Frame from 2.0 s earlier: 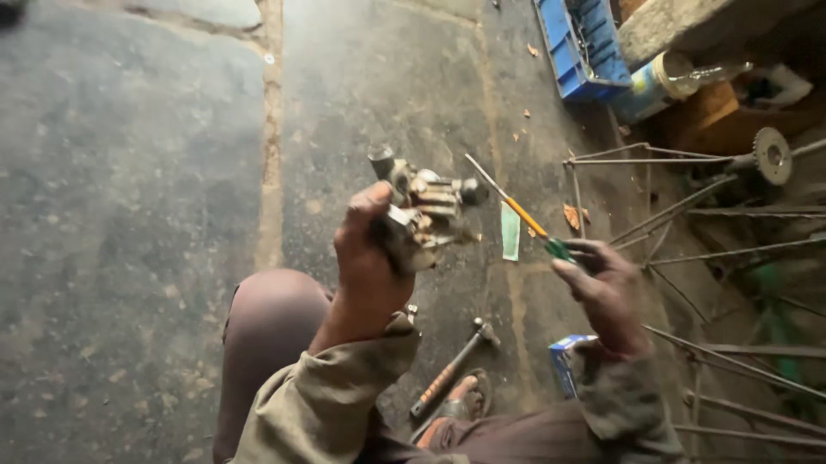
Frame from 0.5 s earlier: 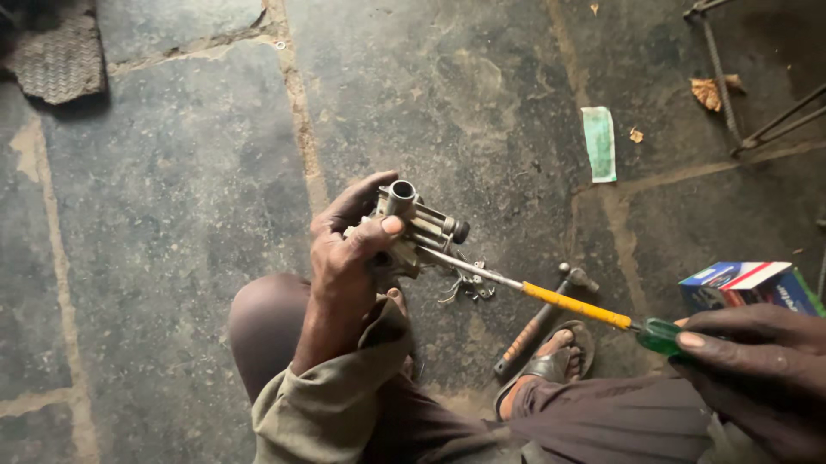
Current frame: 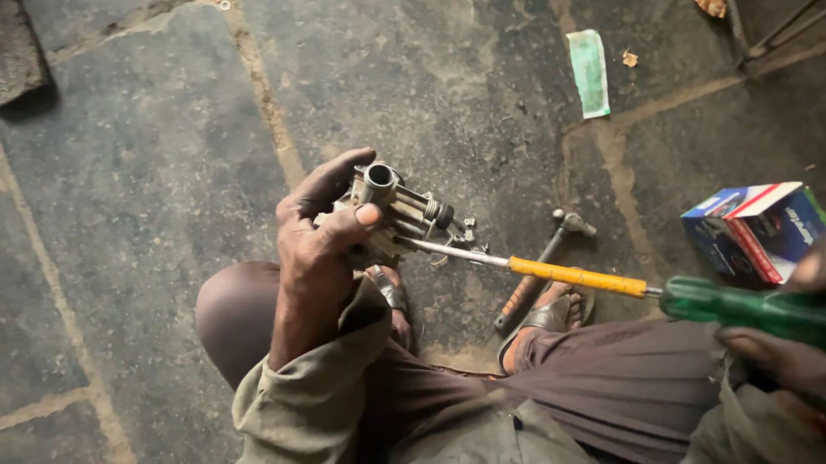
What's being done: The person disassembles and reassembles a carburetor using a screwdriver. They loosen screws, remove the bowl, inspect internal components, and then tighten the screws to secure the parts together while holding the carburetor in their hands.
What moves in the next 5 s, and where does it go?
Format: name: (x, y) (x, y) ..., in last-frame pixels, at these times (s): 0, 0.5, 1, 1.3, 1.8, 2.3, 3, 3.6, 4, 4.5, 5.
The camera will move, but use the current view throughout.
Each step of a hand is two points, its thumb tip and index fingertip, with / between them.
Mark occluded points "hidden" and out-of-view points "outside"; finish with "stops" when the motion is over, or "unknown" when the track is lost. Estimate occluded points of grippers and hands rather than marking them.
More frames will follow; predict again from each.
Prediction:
metal carburetor: (390, 219) (412, 233) (442, 251) (450, 249) (440, 237) (452, 248) (472, 251) (474, 248) (482, 251) (474, 247) (494, 275)
green-handled screwdriver with yellow shaft: (604, 281) (617, 322) (651, 336) (661, 336) (644, 334) (641, 344) (669, 327) (669, 312) (688, 317) (657, 294) (692, 374)
left hand: (366, 210)/(367, 156) (373, 215)/(408, 175) (419, 228)/(443, 191) (429, 222)/(462, 205) (409, 213)/(446, 189) (430, 224)/(455, 199) (452, 213)/(485, 225) (455, 211)/(482, 225) (460, 213)/(490, 224) (450, 209)/(487, 223) (481, 223)/(504, 239)
right hand: (696, 323)/(735, 280) (752, 354)/(804, 315) (787, 377)/outside (803, 382)/outside (799, 398)/outside (792, 407)/(820, 362) outside outside outside outside outside

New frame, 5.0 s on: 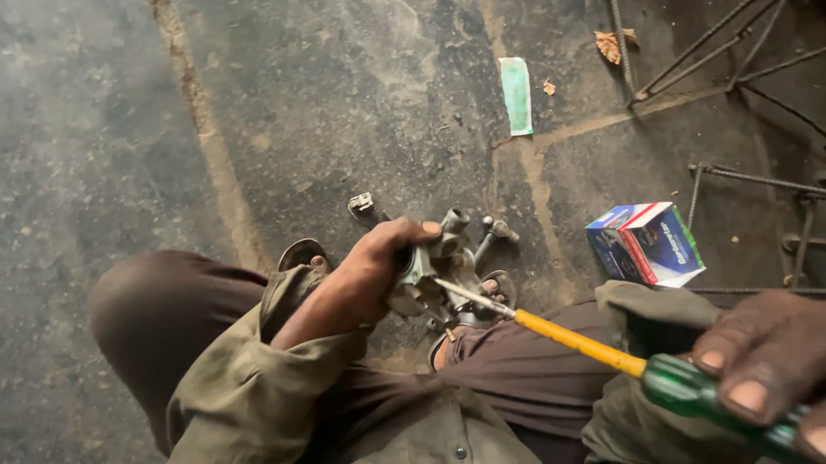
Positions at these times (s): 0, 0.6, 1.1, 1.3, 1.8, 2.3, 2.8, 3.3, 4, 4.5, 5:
metal carburetor: (434, 273) (437, 257) (442, 262) (448, 274) (456, 281) (471, 307) (457, 280) (460, 300) (475, 328) (466, 289) (463, 277)
green-handled screwdriver with yellow shaft: (607, 353) (614, 320) (611, 316) (621, 317) (637, 344) (647, 385) (644, 374) (637, 402) (667, 424) (627, 341) (615, 325)
left hand: (423, 222)/(444, 239) (421, 215)/(447, 228) (425, 226)/(456, 222) (431, 235)/(465, 230) (451, 250)/(472, 235) (464, 268)/(483, 258) (441, 267)/(452, 230) (440, 281)/(455, 247) (460, 290)/(490, 279) (443, 249)/(475, 262) (445, 246)/(470, 241)
right hand: (781, 404)/(780, 368) (804, 387)/(788, 350) (803, 378)/(774, 344) (794, 374)/(761, 340) (763, 384)/(740, 365) (721, 446)/(745, 455) (701, 424)/(739, 463) (689, 455)/outside (777, 449)/(753, 454) (780, 402)/(752, 413) (794, 396)/(762, 408)

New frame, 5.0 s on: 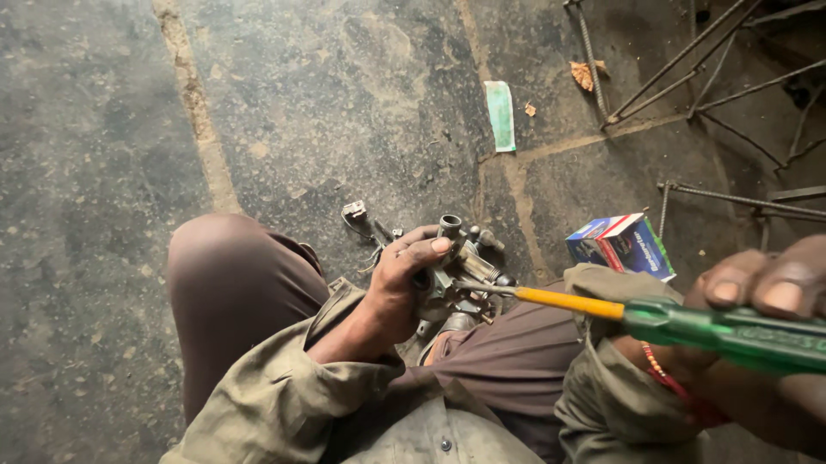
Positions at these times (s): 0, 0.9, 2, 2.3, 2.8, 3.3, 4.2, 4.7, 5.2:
metal carburetor: (454, 273) (450, 267) (447, 270) (454, 289) (458, 309) (443, 298) (383, 249) (338, 190) (331, 176)
green-handled screwdriver with yellow shaft: (596, 307) (598, 281) (611, 313) (608, 331) (606, 357) (588, 345) (537, 278) (477, 239) (453, 246)
left hand: (438, 243)/(461, 241) (434, 240)/(455, 231) (431, 247)/(454, 230) (436, 265)/(452, 244) (442, 281)/(464, 266) (426, 274)/(443, 252) (370, 235)/(371, 202) (349, 176)/(329, 131) (351, 163)/(329, 125)
right hand: (752, 356)/(726, 373) (769, 351)/(738, 370) (769, 399)/(732, 410) (752, 420)/(717, 428) (779, 424)/(741, 433) (782, 438)/(741, 442) (698, 272)/(649, 272) (559, 244)/(528, 247) (499, 283)/(499, 260)

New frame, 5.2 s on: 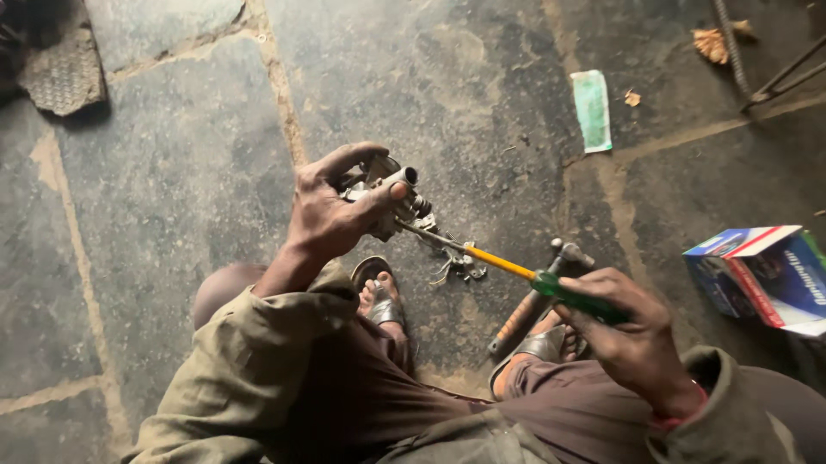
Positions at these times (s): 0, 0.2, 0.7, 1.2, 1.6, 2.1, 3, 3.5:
metal carburetor: (385, 201) (380, 209) (379, 212) (370, 217) (370, 219) (363, 215) (374, 228) (424, 221)
green-handled screwdriver with yellow shaft: (514, 268) (512, 275) (498, 274) (494, 292) (493, 283) (488, 296) (497, 279) (574, 234)
left hand: (400, 189)/(384, 152) (394, 198)/(382, 161) (393, 181)/(382, 174) (387, 181)/(380, 180) (377, 179)/(382, 177) (374, 178)/(376, 173) (399, 198)/(380, 195) (429, 168)/(432, 204)
right hand: (566, 313)/(565, 287) (569, 313)/(561, 283) (539, 308)/(538, 283) (527, 315)/(518, 320) (524, 314)/(523, 296) (528, 316)/(514, 323) (529, 311)/(536, 268) (658, 257)/(755, 208)

